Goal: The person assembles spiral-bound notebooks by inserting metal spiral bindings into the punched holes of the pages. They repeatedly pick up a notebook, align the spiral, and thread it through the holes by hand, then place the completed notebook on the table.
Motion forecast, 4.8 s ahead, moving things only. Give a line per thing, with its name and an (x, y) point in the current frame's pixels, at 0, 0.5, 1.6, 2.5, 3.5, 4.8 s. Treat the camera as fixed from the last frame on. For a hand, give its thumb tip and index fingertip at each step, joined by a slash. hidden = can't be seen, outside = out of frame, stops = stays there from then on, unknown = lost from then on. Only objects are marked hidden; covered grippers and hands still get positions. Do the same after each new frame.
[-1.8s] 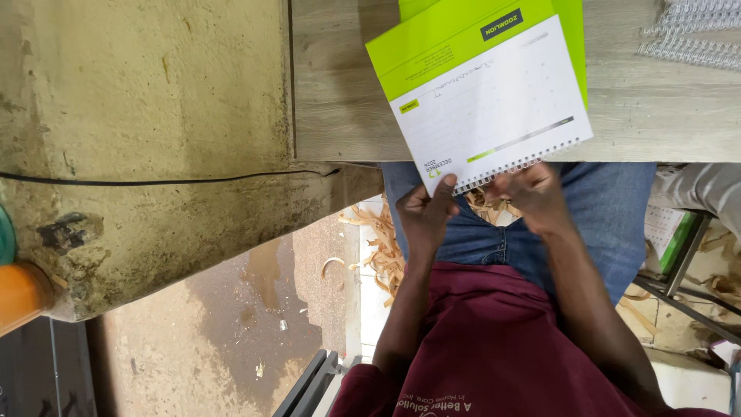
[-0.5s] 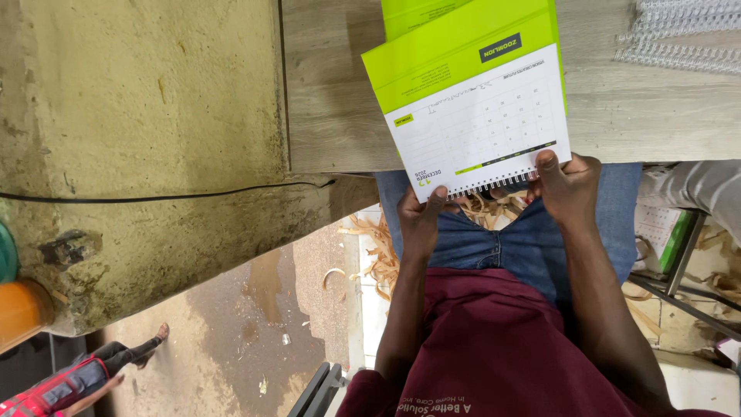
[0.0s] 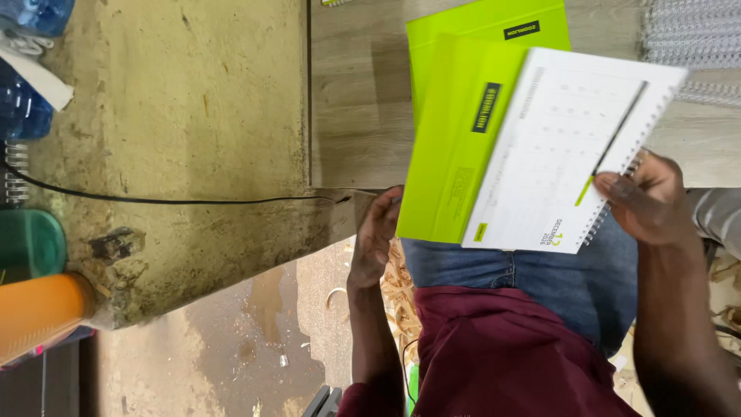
bound green and white desk calendar: (533, 145) outside outside stops
set of white punched calendar pages: hidden hidden outside hidden (550, 83) hidden
lime green calendar cover: (486, 32) (486, 32) (486, 32) (486, 32) (486, 32) (498, 141)
left hand: (392, 254)/(404, 192) outside (334, 43)/(342, 84) outside (471, 101)/(463, 75) (458, 213)/(475, 195)
right hand: (601, 184)/(635, 201) (643, 59)/(634, 63) outside unknown

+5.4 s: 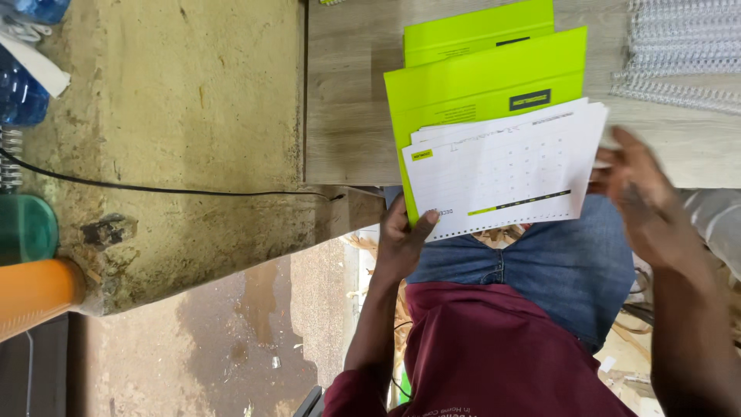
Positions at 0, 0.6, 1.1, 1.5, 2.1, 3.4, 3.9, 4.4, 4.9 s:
set of white punched calendar pages: (500, 171) (523, 93) (513, 105) (524, 78) (532, 85) (428, 127) (515, 104) (512, 68) (521, 80)
lime green calendar cover: (489, 107) (540, 84) (531, 88) (489, 11) hidden (524, 74) (540, 61) (490, 7) (470, 39)
left hand: (439, 212)/(434, 186) (458, 110)/(428, 58) (453, 116)/(447, 103) (463, 90)/(444, 66) (476, 102)/(452, 78) (410, 157)/(394, 137) (428, 110)/(428, 91) (454, 106)/(440, 83) (466, 105)/(439, 74)
right hand: (595, 183)/(587, 129) (574, 97)/(596, 24) (551, 103)/(552, 106) (580, 70)/(592, 19) (584, 78)/(589, 31) (611, 183)/(577, 96) (578, 92)/(609, 101) (558, 82)/(584, 66) (577, 70)/(580, 28)

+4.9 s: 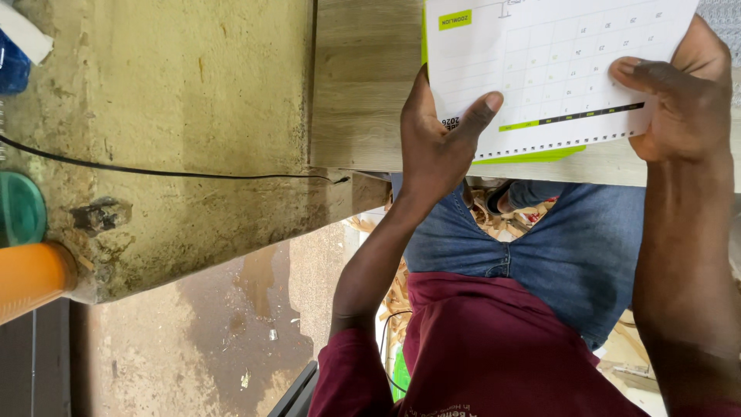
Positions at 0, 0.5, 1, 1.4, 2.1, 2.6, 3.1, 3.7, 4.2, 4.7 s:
set of white punched calendar pages: (556, 72) (489, 124) (487, 130) (486, 133) (486, 128) (484, 132) (487, 127) (490, 127) (492, 133) (497, 129)
lime green calendar cover: (499, 18) (479, 47) (476, 57) (473, 58) (473, 55) (469, 61) (471, 67) (472, 70) (477, 70) (482, 64)
white wire spiral binding: hidden (725, 87) (672, 127) (668, 122) (662, 100) outside (510, 220) (477, 217) (511, 195) (513, 192)
white wire spiral binding: hidden (726, 81) (669, 122) (665, 117) (659, 94) (651, 104) stops
left hand: (495, 98)/(464, 61) (435, 182)/(435, 165) (436, 180)/(436, 164) (438, 179)/(437, 161) (435, 183)/(432, 165) (434, 183)/(432, 166) (434, 182)/(436, 171) (439, 189)/(440, 174) (446, 197)/(437, 174) (453, 197)/(441, 177)
right hand: (618, 64)/(626, 15) (732, 100)/outside (668, 138)/(694, 106) (683, 117)/(694, 105) (672, 105)/(689, 92) (733, 91)/(736, 114) (460, 212)/(458, 202) (443, 194)/(455, 197) (471, 201)/(472, 214) (471, 192)/(478, 215)

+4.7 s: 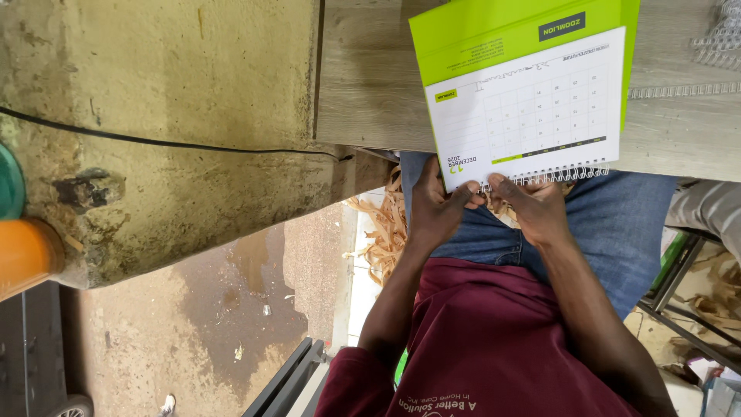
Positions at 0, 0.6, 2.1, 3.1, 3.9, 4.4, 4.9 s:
set of white punched calendar pages: (527, 109) (524, 106) (516, 101) (509, 105) (559, 135) (561, 81) outside
lime green calendar cover: (518, 35) (517, 31) (520, 21) (504, 35) (548, 45) (462, 48) outside
white wire spiral binding: (538, 178) (526, 173) (510, 171) (511, 172) (587, 196) (631, 105) outside
left hand: (474, 182)/(461, 159) (485, 178)/(483, 180) (540, 160)/(534, 179) (486, 163)/(477, 157) (503, 200)/(495, 193) (360, 181)/(390, 147) (426, 189)/(427, 189)
right hand: (492, 176)/(497, 201) (500, 158)/(508, 193) (572, 149)/(566, 157) (556, 154)/(553, 171) (568, 169)/(571, 168) (588, 88)/(583, 88) outside

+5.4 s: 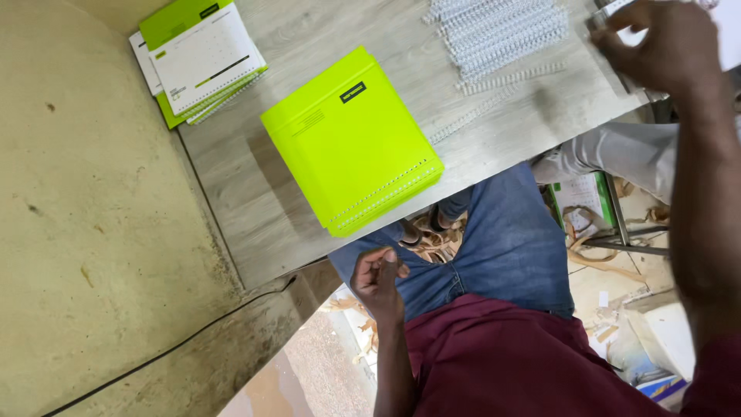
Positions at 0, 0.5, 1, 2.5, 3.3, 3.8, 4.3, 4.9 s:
set of white punched calendar pages: (643, 17) (659, 35) (688, 22) (385, 189) (363, 146) (376, 152) (369, 132) (365, 129)
lime green calendar cover: (350, 137) (350, 137) (350, 137) (340, 150) (372, 110) (381, 117) (304, 95) (437, 45)
left hand: (391, 254)/(389, 252) (442, 230)/(438, 227) (683, 172)/(586, 73) (366, 249)/(364, 238) (318, 174)/(296, 163) (334, 190)/(325, 179) (339, 189)/(314, 163) (359, 205)/(315, 174)
right hand: (596, 32)/(608, 27) (628, 47)/(638, 33) (662, 71)/(684, 18) (426, 234)/(401, 207) (396, 118)/(440, 136) (401, 137)/(400, 138) (422, 113)/(407, 84) (406, 143)/(401, 101)

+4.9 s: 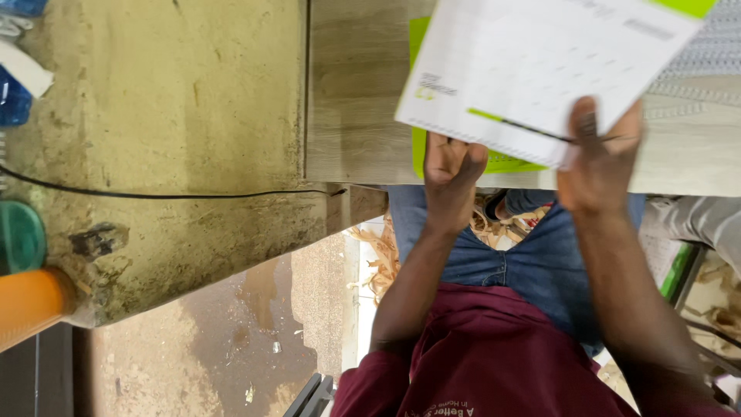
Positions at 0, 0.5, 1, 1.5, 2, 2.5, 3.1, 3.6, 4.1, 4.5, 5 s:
set of white punched calendar pages: (544, 70) (493, 127) (503, 113) (506, 104) (519, 90) (538, 98) (528, 117) (471, 141) (485, 138) stops
lime green calendar cover: (689, 6) (610, 86) (573, 6) (531, 63) (461, 16) (465, 27) (533, 26) (453, 72) (456, 82) (441, 91) (448, 88)
white wire spiral binding: (671, 111) (671, 111) (671, 111) (671, 111) hidden hidden hidden (633, 123) (518, 230) (505, 217) (486, 224)
left hand: (482, 150)/(445, 96) (467, 152)/(452, 117) (447, 157)/(420, 131) (444, 117)/(436, 94) (456, 116)/(436, 79) (467, 120)/(451, 81) (453, 174)/(458, 162) (426, 194)/(429, 184) (436, 193)/(443, 191) stops
right hand: (585, 107)/(600, 56) (594, 90)/(604, 92) (583, 118)/(571, 108) (544, 102)/(584, 133) (590, 91)/(587, 49) (612, 98)/(615, 58) (593, 120)/(593, 86) (653, 127)/(644, 111) (481, 227)/(476, 213) (459, 215)/(453, 208) (456, 206)/(456, 205)

